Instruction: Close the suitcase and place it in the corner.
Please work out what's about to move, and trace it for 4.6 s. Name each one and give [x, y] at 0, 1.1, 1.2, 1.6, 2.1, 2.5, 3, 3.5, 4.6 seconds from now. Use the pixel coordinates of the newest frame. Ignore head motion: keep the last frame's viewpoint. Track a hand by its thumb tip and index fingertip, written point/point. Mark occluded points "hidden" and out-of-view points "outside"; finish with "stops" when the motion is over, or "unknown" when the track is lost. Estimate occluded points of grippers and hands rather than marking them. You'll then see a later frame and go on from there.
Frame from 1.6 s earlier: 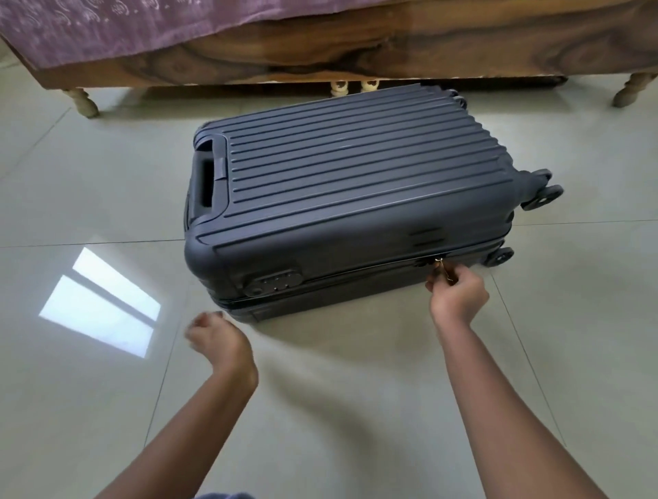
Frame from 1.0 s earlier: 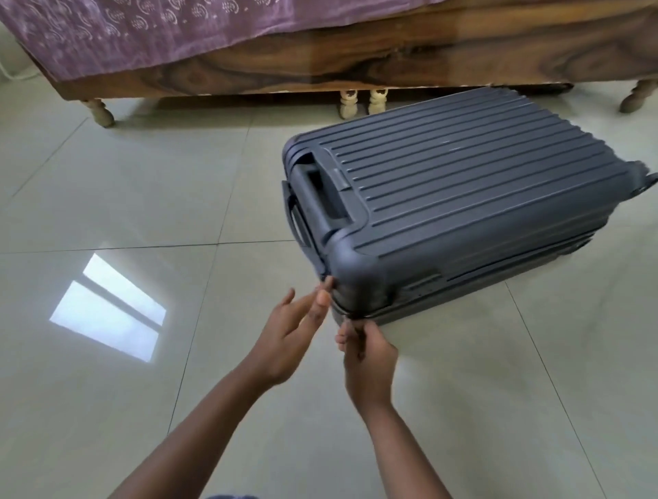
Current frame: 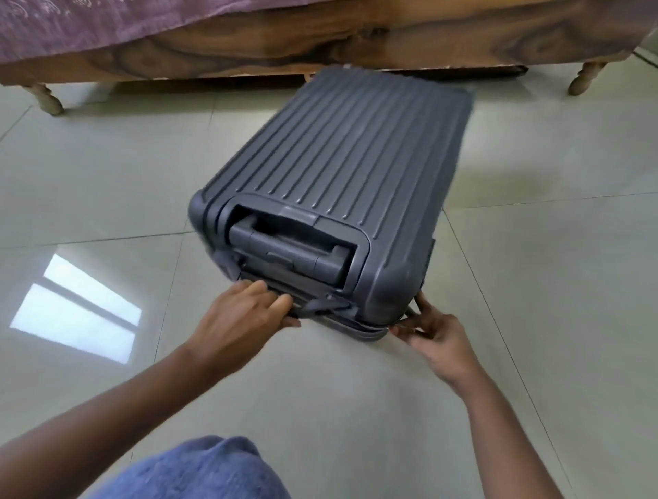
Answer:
dark gray hard-shell suitcase: [337, 196] [198, 214] [196, 214] [197, 216] [195, 184] [209, 188] [243, 175] [262, 173] [262, 167]
left hand: [299, 323]/[275, 322] [244, 299]/[229, 272] [243, 302]/[229, 274] [229, 317]/[202, 276] [290, 243]/[271, 209] [252, 256]/[252, 205] [321, 179]/[319, 169] [285, 224]/[277, 187] [349, 162]/[331, 151]
right hand: [393, 333]/[391, 328] [351, 213]/[332, 197] [352, 216]/[331, 203] [354, 213]/[354, 219] [313, 291]/[306, 288] [316, 300]/[312, 301] [361, 293]/[350, 289] [326, 278]/[326, 284] [399, 173]/[398, 179]

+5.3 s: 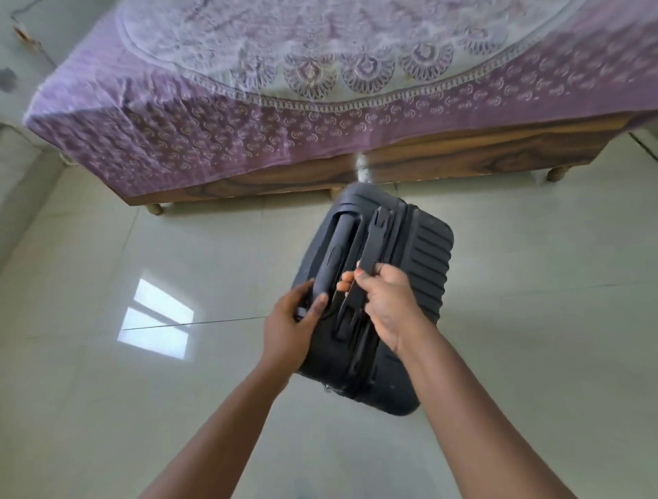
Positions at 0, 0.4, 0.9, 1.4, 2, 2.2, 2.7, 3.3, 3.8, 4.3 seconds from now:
dark gray hard-shell suitcase: [372, 298] [454, 417] outside hidden hidden hidden hidden hidden hidden hidden
left hand: [320, 297]/[310, 280] [354, 402]/[319, 380] outside outside unknown
right hand: [353, 277]/[349, 275] [423, 422]/[426, 358] outside unknown

